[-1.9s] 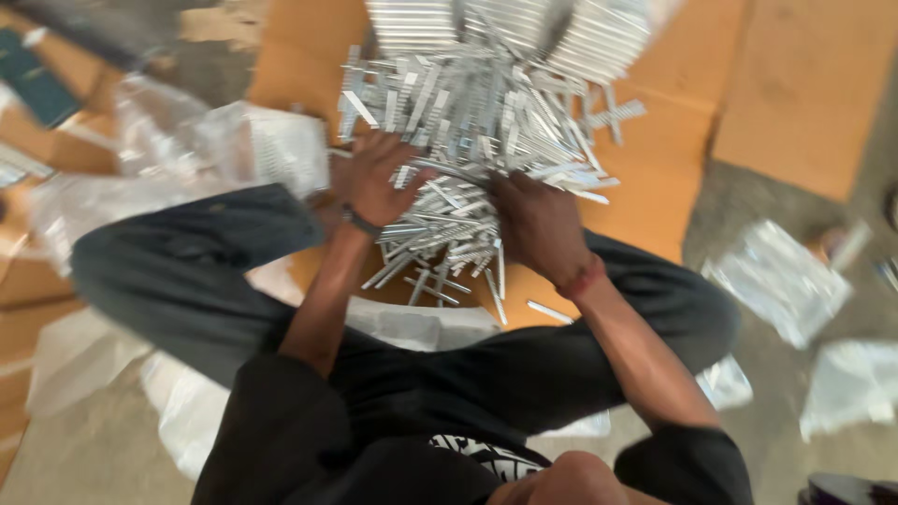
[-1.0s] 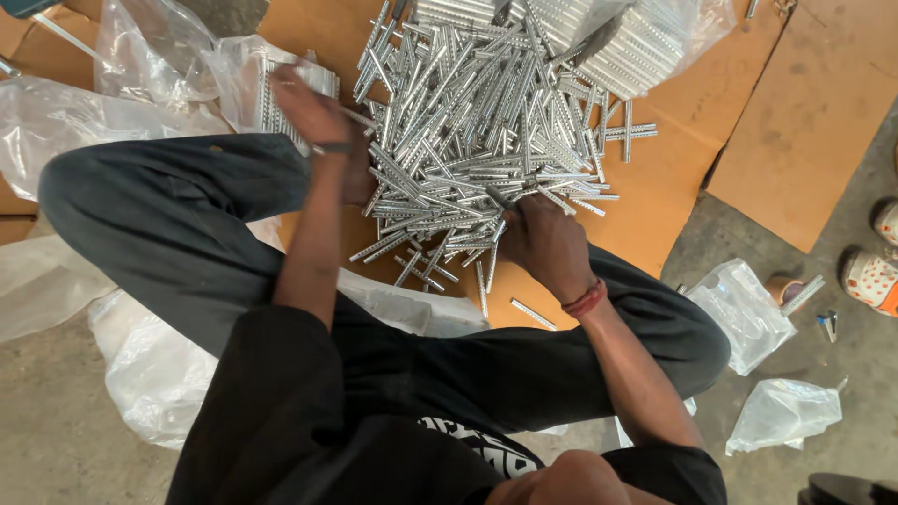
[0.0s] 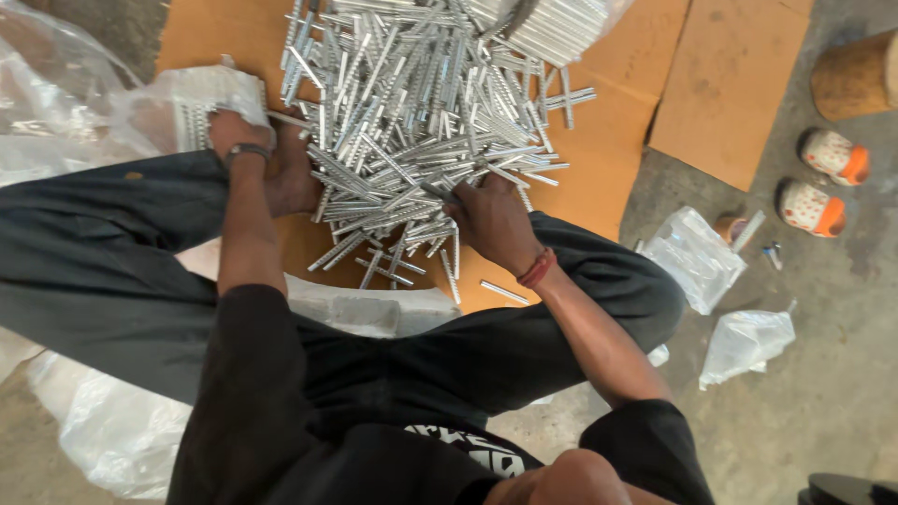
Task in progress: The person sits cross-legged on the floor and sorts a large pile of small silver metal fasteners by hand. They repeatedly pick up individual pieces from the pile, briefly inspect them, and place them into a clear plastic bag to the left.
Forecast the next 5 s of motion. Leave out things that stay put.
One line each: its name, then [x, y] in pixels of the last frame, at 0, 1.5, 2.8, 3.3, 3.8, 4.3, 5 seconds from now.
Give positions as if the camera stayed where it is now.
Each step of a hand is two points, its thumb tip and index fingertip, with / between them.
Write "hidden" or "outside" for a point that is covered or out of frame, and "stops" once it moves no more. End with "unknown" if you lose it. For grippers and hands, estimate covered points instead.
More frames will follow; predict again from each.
dark metal hand tool: [442, 195] [476, 169] [457, 166] [476, 182] [454, 202] [445, 229] [448, 225]
silver metal rod: hidden hidden hidden [195, 106] [377, 136] [386, 135] hidden
left hand: [255, 122]/[230, 115] [308, 87]/[297, 75] [282, 128]/[231, 110] [183, 79]/[189, 90] [365, 117]/[363, 119] [359, 112]/[386, 128] [245, 124]/[224, 118]
right hand: [447, 208]/[460, 202] [488, 166]/[470, 189] [466, 170]/[453, 192] [484, 180]/[472, 202] [457, 215]/[466, 222] [452, 221]/[448, 248] [459, 216]/[447, 248]

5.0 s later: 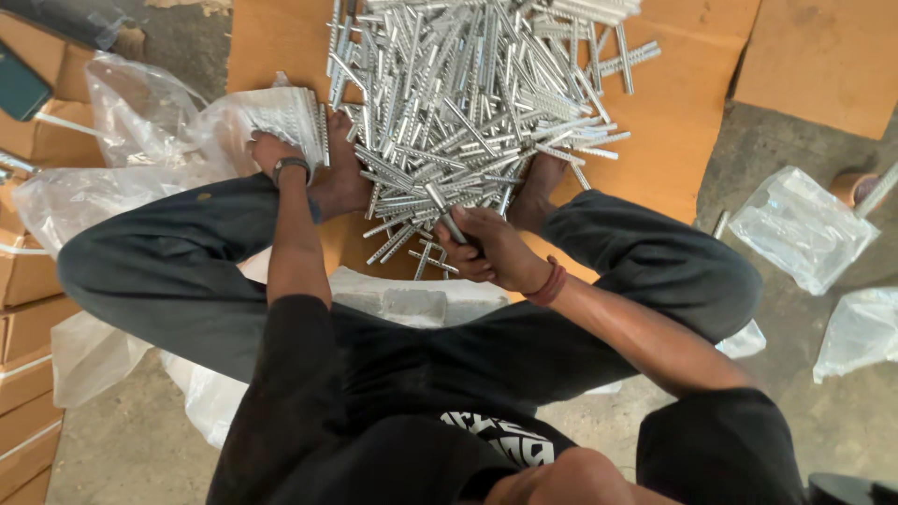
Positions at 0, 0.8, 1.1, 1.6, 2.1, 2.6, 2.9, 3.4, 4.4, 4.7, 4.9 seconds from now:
dark metal hand tool: [448, 217] [441, 211] [447, 209] [448, 218] [437, 226] [439, 218] [436, 217] [449, 201] [472, 226] stops
silver metal rod: hidden [351, 151] [369, 153] [411, 140] hidden hidden hidden hidden hidden hidden hidden
silver metal rod: hidden hidden hidden hidden hidden hidden [260, 151] [402, 174] hidden hidden hidden
left hand: [281, 134]/[262, 131] [358, 131]/[374, 145] [373, 146]/[394, 166] [412, 128]/[429, 154] [399, 179]/[376, 157] [279, 138]/[256, 139] [280, 136]/[260, 132] [419, 150]/[397, 170] [424, 219]/[425, 207] [301, 121]/[293, 112] [268, 114]/[234, 100]
right hand: [459, 207]/[449, 240] [441, 220]/[455, 227] [447, 221]/[463, 226] [454, 208]/[452, 236] [443, 233]/[449, 257] [443, 226]/[449, 251] [436, 222]/[446, 245] [443, 211]/[462, 208] [479, 238]/[495, 245] stops

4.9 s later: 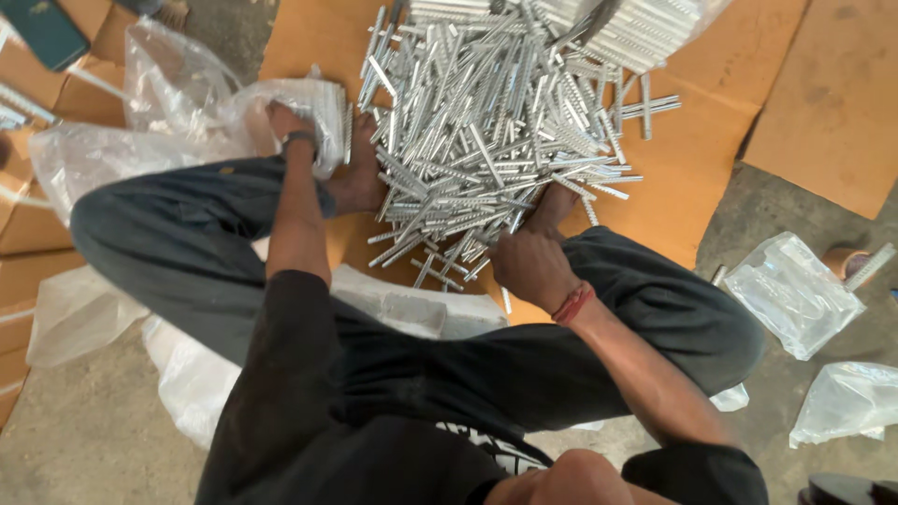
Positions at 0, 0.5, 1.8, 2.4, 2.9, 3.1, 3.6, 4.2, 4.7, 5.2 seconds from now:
dark metal hand tool: [488, 244] [478, 232] [437, 266] [436, 253] [437, 249] [462, 222] [503, 206] [507, 202] [497, 206] [495, 210]
silver metal rod: hidden hidden hidden hidden [284, 109] [375, 135] [464, 199] hidden hidden hidden
left hand: [301, 106]/[270, 86] [317, 120]/[295, 91] [411, 123]/[418, 124] [315, 132]/[280, 123] [295, 117]/[277, 107] [383, 135]/[374, 117] [466, 208]/[467, 191] [402, 165]/[403, 160] [309, 134]/[291, 130] [383, 167]/[377, 158]
right hand: [492, 252]/[512, 261] [482, 243]/[504, 249] [444, 256]/[446, 286] [440, 250]/[444, 275] [440, 253]/[446, 277] [463, 228]/[472, 245] [517, 220]/[520, 209] [518, 217]/[528, 210] [507, 221]/[513, 215] [492, 222]/[496, 205]

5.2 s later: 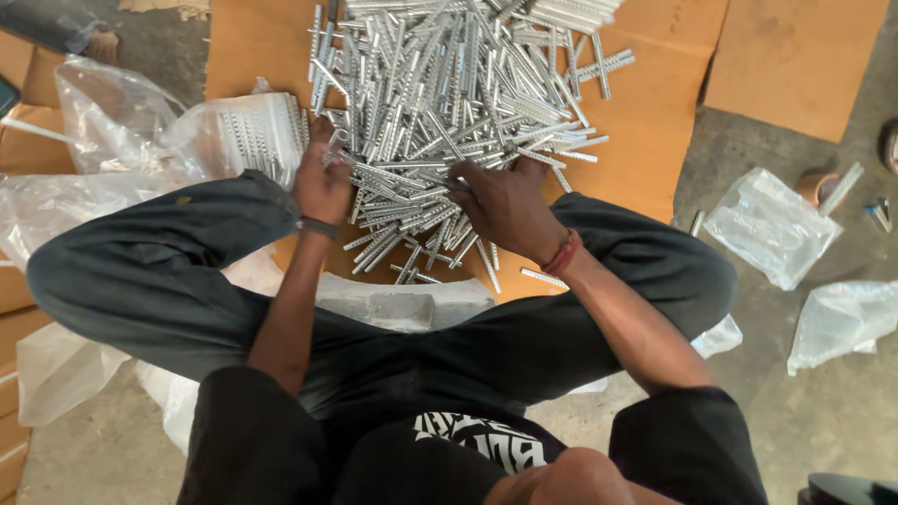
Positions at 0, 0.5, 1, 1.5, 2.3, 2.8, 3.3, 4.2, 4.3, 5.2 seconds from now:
dark metal hand tool: [455, 185] [444, 180] [439, 205] [461, 187] [430, 197] [435, 210] [425, 224] [425, 200] [424, 198] [422, 238]
silver metal rod: [334, 147] [399, 182] [408, 195] hidden hidden hidden hidden hidden hidden hidden
silver metal rod: hidden hidden hidden hidden [286, 143] [381, 155] hidden hidden hidden hidden
left hand: [341, 163]/[334, 154] [404, 171]/[385, 187] [399, 174]/[390, 187] [304, 147]/[299, 130] [301, 144]/[280, 129] [388, 163]/[383, 152] [306, 150]/[290, 140] [320, 135]/[306, 123] [345, 139]/[333, 130] [300, 141]/[290, 133]
right hand: [454, 198]/[455, 180] [457, 199]/[449, 183] [446, 211]/[454, 211] [463, 196]/[480, 195] [439, 210]/[458, 213] [432, 212]/[440, 226] [431, 219]/[430, 243] [430, 212]/[444, 222] [431, 212]/[444, 216] [424, 227]/[423, 254]

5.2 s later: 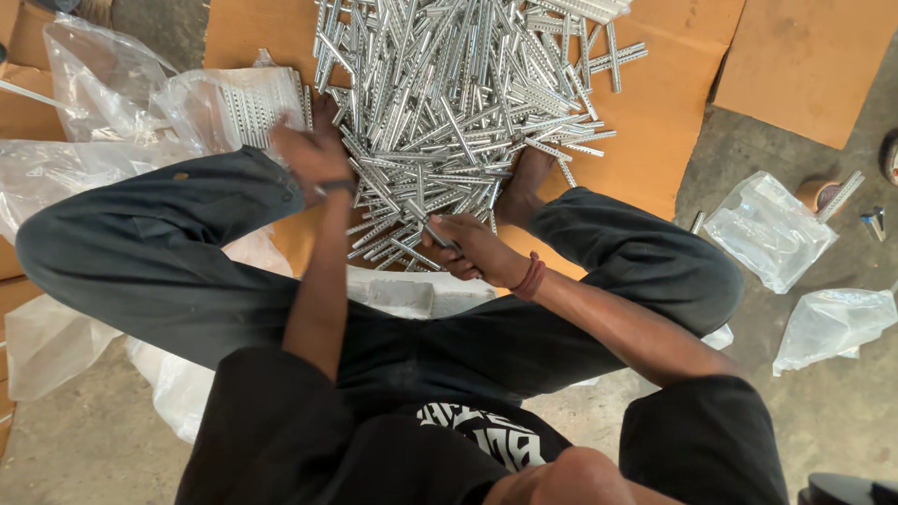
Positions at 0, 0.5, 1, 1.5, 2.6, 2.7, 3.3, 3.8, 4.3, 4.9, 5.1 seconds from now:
dark metal hand tool: [431, 229] [435, 221] [433, 220] [429, 198] [422, 241] [410, 269] [423, 233] [420, 215] [442, 206] [419, 264] [424, 256]
silver metal rod: hidden hidden hidden [327, 129] [353, 126] [346, 119] hidden hidden hidden hidden hidden
silver metal rod: hidden hidden hidden hidden hidden hidden hidden [268, 132] [377, 144] [394, 158] hidden
left hand: [307, 120]/[296, 112] [298, 111]/[264, 101] [285, 107]/[267, 109] [320, 128]/[324, 118] [346, 118]/[369, 134] [355, 114]/[369, 126] [263, 97]/[221, 77] [260, 114]/[262, 115] [368, 132]/[374, 114] [378, 124]/[398, 150] [410, 171]/[404, 184]
right hand: [433, 218]/[431, 245] [434, 210]/[432, 237] [432, 213]/[431, 239] [433, 211]/[450, 223] [432, 229]/[436, 257] [419, 257]/[423, 285] [427, 229]/[434, 256] [425, 215]/[429, 241] [433, 213]/[453, 220] [428, 250]/[430, 282] [425, 242]/[427, 270]

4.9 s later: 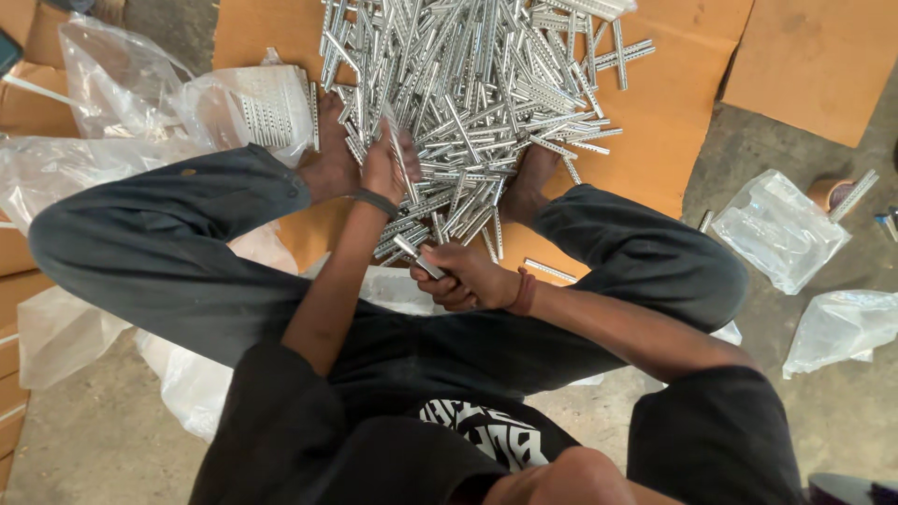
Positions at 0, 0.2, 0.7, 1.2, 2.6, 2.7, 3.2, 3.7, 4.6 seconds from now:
dark metal hand tool: [420, 258] [424, 250] [436, 212] [428, 168] [436, 178] [439, 185] [429, 199] [433, 194] [423, 234]
silver metal rod: hidden hidden hidden hidden hidden hidden [270, 107] [356, 137] hidden
left hand: [381, 121]/[401, 146] [413, 168]/[407, 181] [251, 92]/[240, 79] [272, 92]/[255, 78] [265, 107]/[241, 99] [263, 113]/[242, 107] [256, 90]/[265, 86] [342, 126]/[355, 123] [293, 112]/[270, 98]
right hand: [428, 245]/[430, 276] [426, 236]/[427, 264] [440, 203]/[438, 235] [437, 157]/[433, 193] [441, 170]/[432, 196] [442, 174]/[434, 202] [434, 203]/[433, 223] [431, 202]/[441, 208] [430, 221]/[426, 250]

